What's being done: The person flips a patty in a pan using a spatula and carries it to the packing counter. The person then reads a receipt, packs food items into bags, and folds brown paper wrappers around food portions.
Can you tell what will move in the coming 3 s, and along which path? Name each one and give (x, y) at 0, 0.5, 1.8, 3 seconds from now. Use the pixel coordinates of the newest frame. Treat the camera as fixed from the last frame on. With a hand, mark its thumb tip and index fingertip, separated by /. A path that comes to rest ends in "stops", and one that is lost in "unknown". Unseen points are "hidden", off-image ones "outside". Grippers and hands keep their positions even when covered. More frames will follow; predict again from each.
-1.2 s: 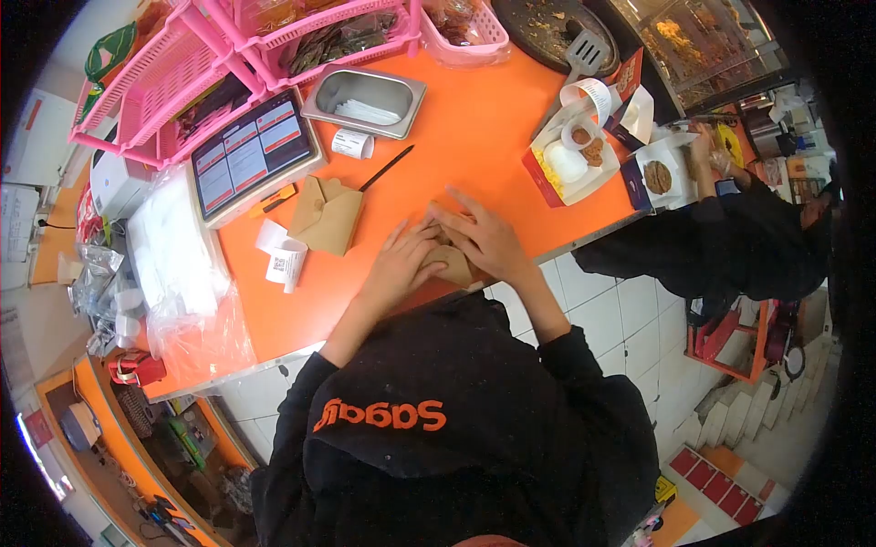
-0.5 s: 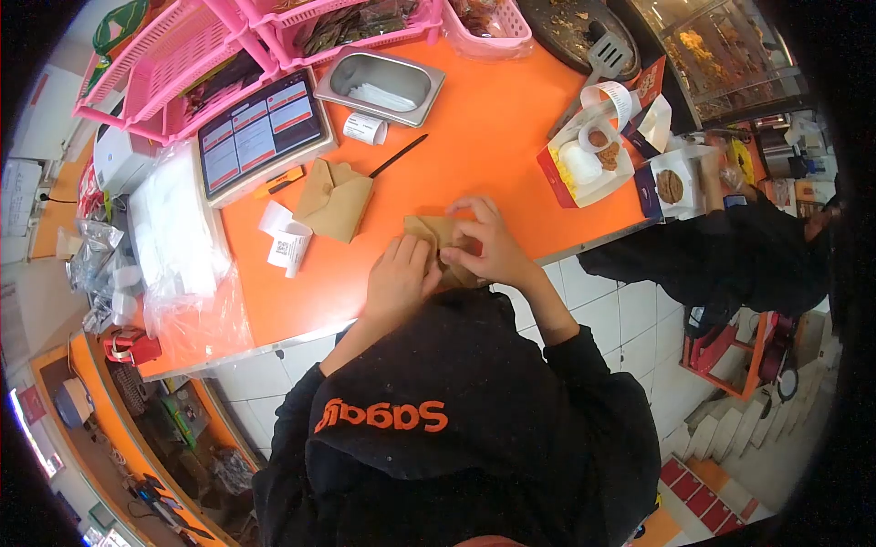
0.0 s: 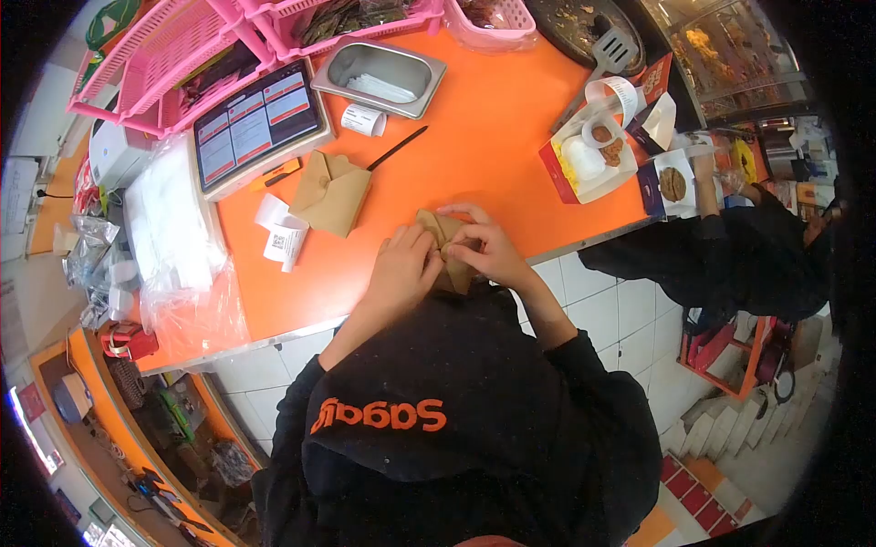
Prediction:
left hand: (436, 256)/(430, 252) (432, 254)/(430, 249) (439, 256)/(434, 247) (292, 225)/(289, 230)
right hand: (451, 254)/(456, 254) (448, 252)/(451, 251) (447, 243)/(447, 243) (423, 141)/(418, 136)

